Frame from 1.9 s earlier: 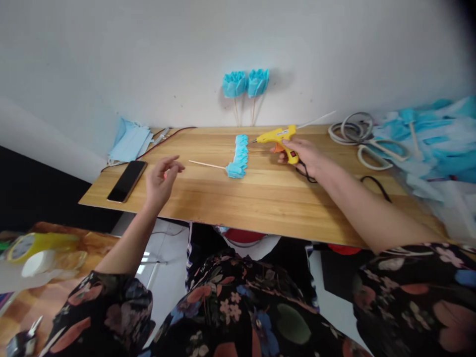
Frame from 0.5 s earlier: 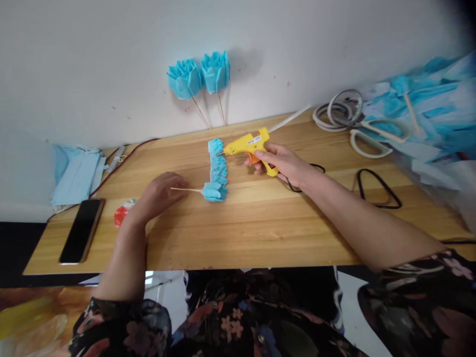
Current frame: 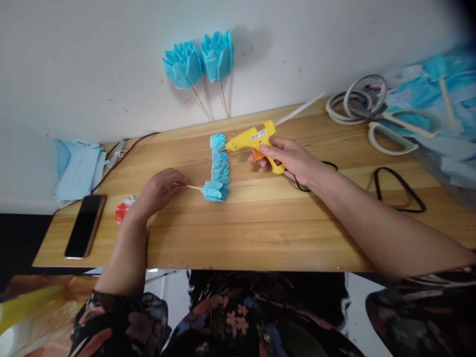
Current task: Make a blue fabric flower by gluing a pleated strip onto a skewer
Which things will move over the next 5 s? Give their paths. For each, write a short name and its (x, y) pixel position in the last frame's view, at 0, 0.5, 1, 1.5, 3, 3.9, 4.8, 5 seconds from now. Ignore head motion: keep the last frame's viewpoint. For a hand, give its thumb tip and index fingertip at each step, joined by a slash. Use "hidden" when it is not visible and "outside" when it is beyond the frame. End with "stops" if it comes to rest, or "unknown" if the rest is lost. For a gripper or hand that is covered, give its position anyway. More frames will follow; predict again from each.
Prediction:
blue pleated fabric strip on a skewer: (219, 177) (218, 185) (217, 184) (217, 184) (218, 185) (219, 184) (217, 189) (217, 190)
left hand: (186, 184)/(187, 188) (185, 186)/(185, 191) (185, 186)/(185, 190) (186, 189)/(187, 185) (204, 210)/(208, 191) (207, 204)/(211, 190) (209, 207)/(209, 200) (209, 208)/(209, 199)

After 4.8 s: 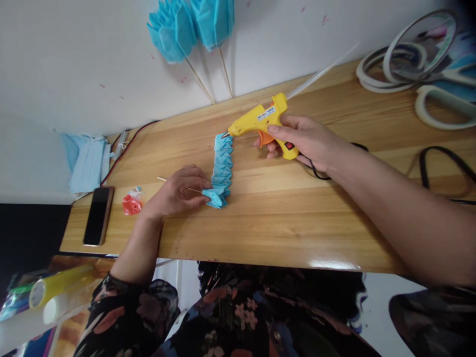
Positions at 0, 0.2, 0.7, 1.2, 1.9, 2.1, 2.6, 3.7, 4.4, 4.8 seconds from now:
yellow hot glue gun: (263, 117) (262, 118) (262, 118) (253, 130) (246, 150) (246, 150) (245, 151) (248, 145) (249, 141) (253, 137)
left hand: (212, 199)/(212, 191) (212, 200)/(212, 190) (203, 206)/(203, 186) (191, 173)/(187, 179) (183, 167)/(187, 170) (173, 168)/(183, 167) (120, 163)/(129, 173) (197, 181)/(198, 159) (200, 174)/(203, 154) (191, 204)/(199, 181)
right hand: (262, 128)/(259, 133) (263, 128)/(260, 133) (259, 127)/(260, 134) (255, 139)/(257, 152) (247, 164)/(250, 166) (249, 164)/(251, 165) (247, 164)/(251, 166) (248, 159)/(253, 160) (250, 154)/(254, 157) (253, 149)/(256, 158)

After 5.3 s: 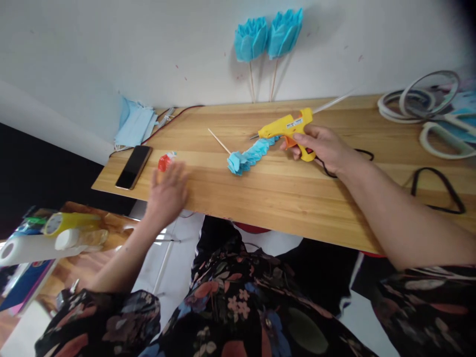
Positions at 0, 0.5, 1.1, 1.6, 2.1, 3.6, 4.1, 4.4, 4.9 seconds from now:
blue pleated fabric strip on a skewer: (247, 159) (247, 159) (247, 159) (247, 159) (257, 151) (270, 148) stops
left hand: (186, 186)/(192, 168) (233, 211)/(227, 183) (214, 182)/(215, 165) (224, 168)/(216, 150) (241, 158)/(244, 146) (208, 169)/(204, 153) (212, 161)/(207, 148) (203, 160)/(204, 159) (171, 150)/(175, 153)
right hand: (290, 135)/(286, 144) (291, 135)/(287, 143) (292, 133)/(290, 141) (295, 131)/(293, 141) (294, 128)/(296, 139) (296, 127)/(297, 141) (298, 129)/(293, 140) stops

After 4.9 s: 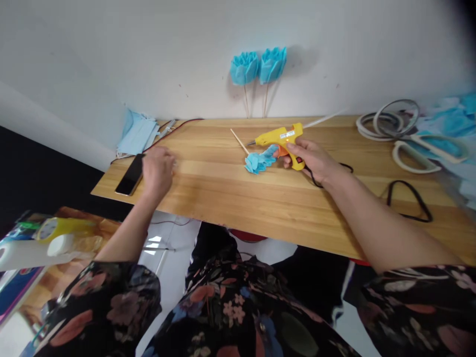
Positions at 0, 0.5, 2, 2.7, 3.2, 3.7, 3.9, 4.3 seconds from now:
yellow hot glue gun: (282, 136) (284, 137) (291, 129) (292, 129) (291, 129) (293, 128) (303, 124) (305, 122)
right hand: (284, 145)/(282, 153) (283, 146)/(282, 153) (291, 136)/(287, 143) (292, 135)/(288, 142) (293, 136)/(287, 141) (290, 138)/(287, 142) (298, 129)/(298, 136) (303, 129)/(299, 137)

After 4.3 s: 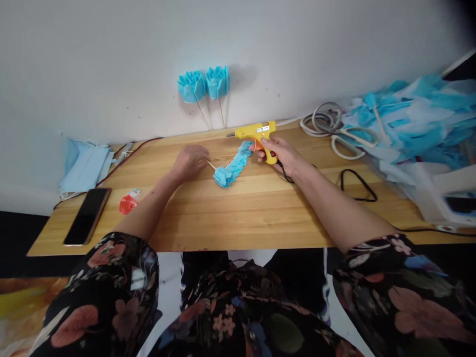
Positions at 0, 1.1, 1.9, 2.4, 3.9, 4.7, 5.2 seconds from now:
yellow hot glue gun: (257, 132) (251, 158) (247, 162) (246, 161) (251, 161) (251, 155) (251, 156)
blue pleated fabric strip on a skewer: (232, 170) (226, 182) stops
left hand: (207, 160)/(209, 160) (196, 184)/(198, 183) stops
right hand: (257, 138)/(256, 145) (251, 169)/(255, 169) (249, 172)/(255, 170) (248, 171)/(253, 174) (254, 171)/(254, 173) (252, 163)/(258, 170) (251, 164)/(260, 169)

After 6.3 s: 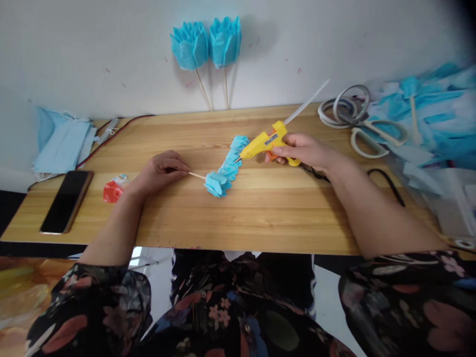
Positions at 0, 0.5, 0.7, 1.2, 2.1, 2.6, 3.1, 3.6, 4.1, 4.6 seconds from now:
yellow hot glue gun: (267, 142) (265, 140) (265, 139) (274, 129) (279, 116) (276, 110) (273, 111) (237, 114) (251, 105) (256, 120)
blue pleated fabric strip on a skewer: (226, 173) (226, 172) (227, 171) (228, 172) (227, 174) (226, 174) (226, 173) (223, 171) (215, 162) (215, 163)
right hand: (266, 150)/(268, 157) (268, 148)/(266, 156) (268, 148)/(267, 156) (269, 143)/(274, 143) (271, 127)/(274, 129) (272, 119)/(271, 127) (271, 119)/(270, 127) (234, 121)/(235, 128) (244, 113)/(247, 120) (250, 134)/(252, 134)

